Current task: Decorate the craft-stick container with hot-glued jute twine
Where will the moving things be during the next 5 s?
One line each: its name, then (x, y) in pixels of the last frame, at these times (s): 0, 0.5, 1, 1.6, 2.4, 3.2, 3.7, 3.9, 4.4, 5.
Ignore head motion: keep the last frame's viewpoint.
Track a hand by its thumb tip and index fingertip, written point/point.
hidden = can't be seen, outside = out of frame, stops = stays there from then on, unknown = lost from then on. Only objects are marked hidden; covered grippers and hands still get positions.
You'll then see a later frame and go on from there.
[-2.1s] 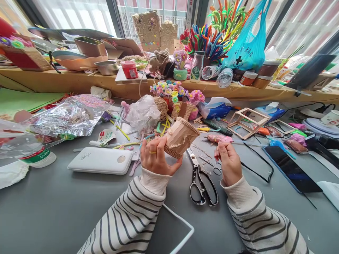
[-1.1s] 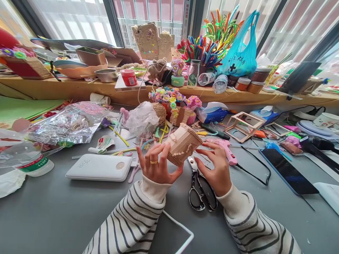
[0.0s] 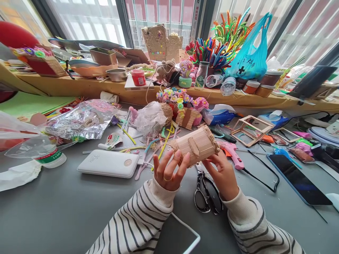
craft-stick container with twine trim: (195, 145) (186, 142) (183, 143) (183, 141) (180, 139) (188, 144) (201, 158) (203, 157) (199, 159) (205, 150)
left hand: (182, 159)/(188, 158) (184, 160)/(174, 145) (185, 159)/(171, 142) (179, 155)/(169, 144) (168, 152)/(172, 139) (189, 164)/(175, 146) (193, 174)/(196, 154) (195, 177)/(198, 157) (179, 155)/(180, 148) (168, 149)/(163, 144)
right hand: (202, 160)/(200, 156) (213, 153)/(203, 156) (208, 158)/(200, 158) (193, 172)/(194, 181) (220, 153)/(223, 155) (224, 153)/(221, 159) (218, 153)/(212, 154) (220, 152)/(214, 155) (221, 152)/(214, 155) (226, 148)/(222, 148)

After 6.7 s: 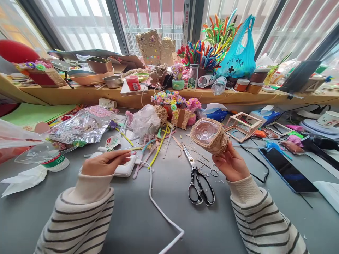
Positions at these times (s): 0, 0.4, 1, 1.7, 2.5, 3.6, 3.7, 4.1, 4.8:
craft-stick container with twine trim: (210, 136) (229, 130) (230, 129) (223, 132) (216, 134) (213, 136) (213, 136) (214, 136) (185, 152)
ball of jute twine: (161, 116) (161, 116) (161, 116) (161, 116) (161, 116) (158, 115) (158, 114) (156, 113) (154, 93)
crumpled clear plastic bag: (145, 122) (145, 122) (145, 122) (145, 121) (125, 124) (118, 117) stops
right hand: (227, 139)/(224, 141) (241, 135)/(237, 135) (245, 136)/(239, 133) (239, 137)/(234, 136) (234, 139)/(231, 140) (231, 139)/(228, 138) (231, 139)/(228, 138) (231, 139)/(228, 137) (197, 147)/(196, 150)

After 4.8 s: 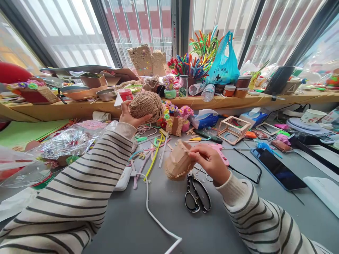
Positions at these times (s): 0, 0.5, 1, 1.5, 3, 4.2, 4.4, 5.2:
craft-stick container with twine trim: (179, 161) (171, 172) (173, 172) (173, 172) (173, 172) (173, 172) (177, 170) (180, 167)
ball of jute twine: (146, 107) (152, 115) (146, 95) (139, 97) (147, 126) stops
left hand: (150, 117)/(132, 103) (156, 125)/(142, 110) (150, 105)/(133, 96) (147, 111)/(125, 96) (179, 136)/(181, 130) (185, 168)/(180, 158) (184, 177)/(178, 178) (178, 160)/(177, 165)
right hand: (190, 155)/(189, 158) (168, 183)/(170, 178) (163, 132)/(164, 118) (180, 120)/(179, 126) (186, 133)/(186, 135) (189, 130)/(188, 126) (190, 131)/(187, 128) (187, 163)/(184, 164)

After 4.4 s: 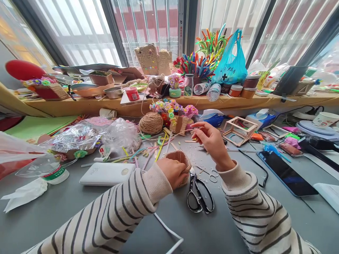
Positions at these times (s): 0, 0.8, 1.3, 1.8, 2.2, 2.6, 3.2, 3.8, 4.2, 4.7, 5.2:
left hand: (188, 176)/(181, 176) (182, 158)/(181, 163) (181, 159)/(183, 159) (182, 161)/(183, 160) (183, 161)/(183, 159) (182, 160)/(182, 160) stops
right hand: (195, 129)/(192, 127) (191, 162)/(188, 162) (190, 164)/(186, 164) (190, 164)/(187, 164) stops

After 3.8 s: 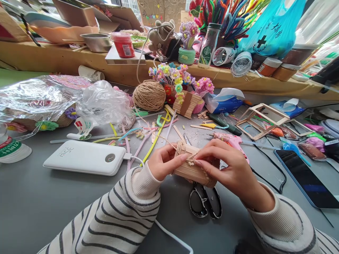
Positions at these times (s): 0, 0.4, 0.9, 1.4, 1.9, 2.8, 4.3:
right hand: (198, 161)/(196, 162) (198, 161)/(196, 162) (197, 161)/(196, 163) (197, 161)/(196, 163) (197, 161)/(196, 163) (197, 161)/(195, 163) (224, 142)/(234, 150)

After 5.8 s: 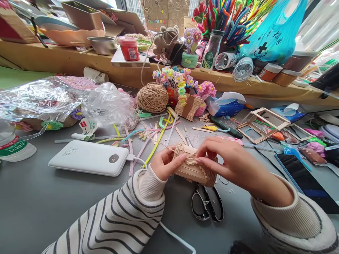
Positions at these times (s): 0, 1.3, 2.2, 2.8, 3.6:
craft-stick container with twine trim: (194, 165) (196, 167) (196, 167) (191, 160) (190, 159)
left hand: (189, 156)/(187, 150) (189, 160)/(187, 153) (189, 158)/(188, 152) (184, 153)/(183, 148) (183, 154)/(181, 148)
right hand: (199, 160)/(201, 162) (186, 150)/(181, 148) (182, 149)/(181, 148) (200, 153)/(199, 152) (197, 155)/(197, 152)

